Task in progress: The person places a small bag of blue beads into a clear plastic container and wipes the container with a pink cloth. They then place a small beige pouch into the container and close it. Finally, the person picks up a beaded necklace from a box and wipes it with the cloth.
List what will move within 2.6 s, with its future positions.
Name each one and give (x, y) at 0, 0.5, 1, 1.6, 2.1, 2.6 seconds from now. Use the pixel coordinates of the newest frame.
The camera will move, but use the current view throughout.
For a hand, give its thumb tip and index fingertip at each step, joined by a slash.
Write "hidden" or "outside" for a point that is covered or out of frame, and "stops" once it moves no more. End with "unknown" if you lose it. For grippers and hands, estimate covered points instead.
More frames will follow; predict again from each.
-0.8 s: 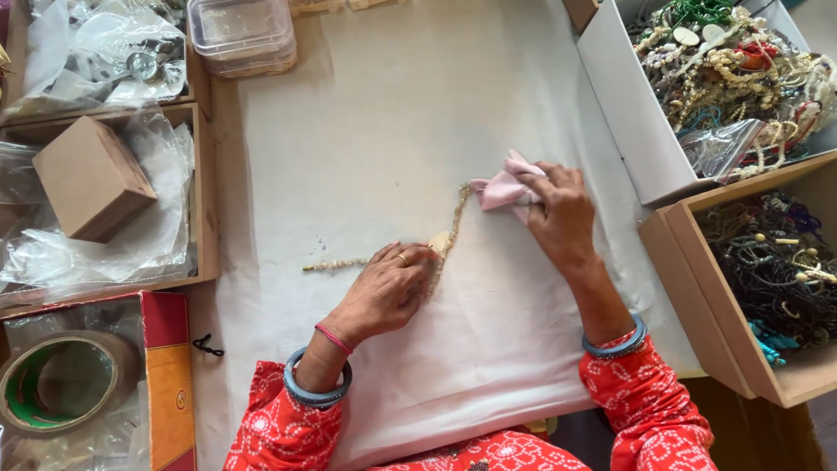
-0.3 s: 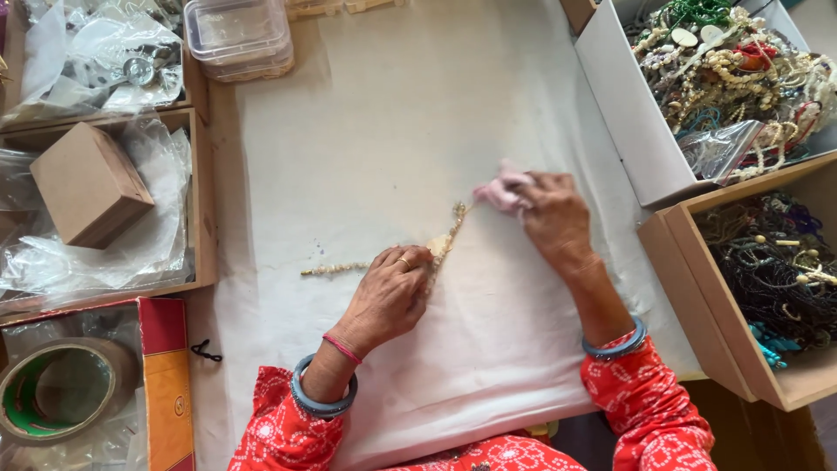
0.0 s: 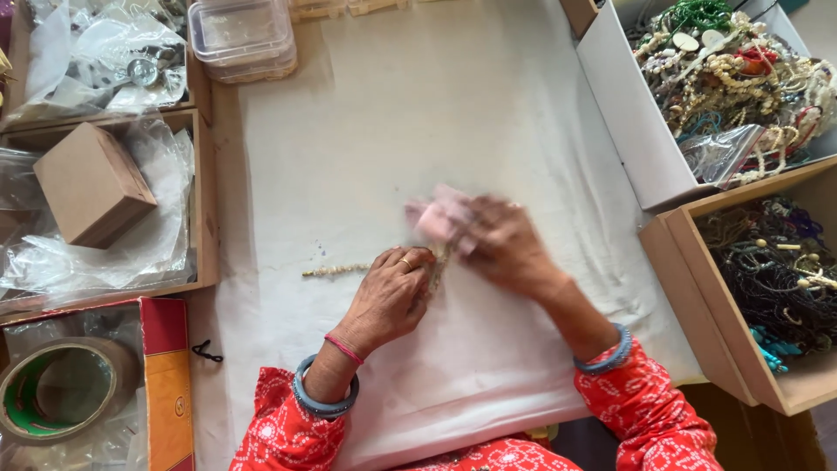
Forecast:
pink cloth: (439, 216) (531, 177) (547, 190) stops
cream beaded necklace: (438, 259) (437, 258) (382, 264) (448, 241) stops
left hand: (422, 290)/(423, 280) (427, 290)/(420, 281) (462, 231)/(454, 218) (456, 220)/(451, 222) (453, 221)/(449, 215) (451, 225)/(455, 216)
right hand: (464, 243)/(449, 211) (540, 193)/(538, 170) (478, 227)/(472, 210) (469, 228)/(468, 200) (472, 224)/(473, 213) (477, 215)/(479, 207)

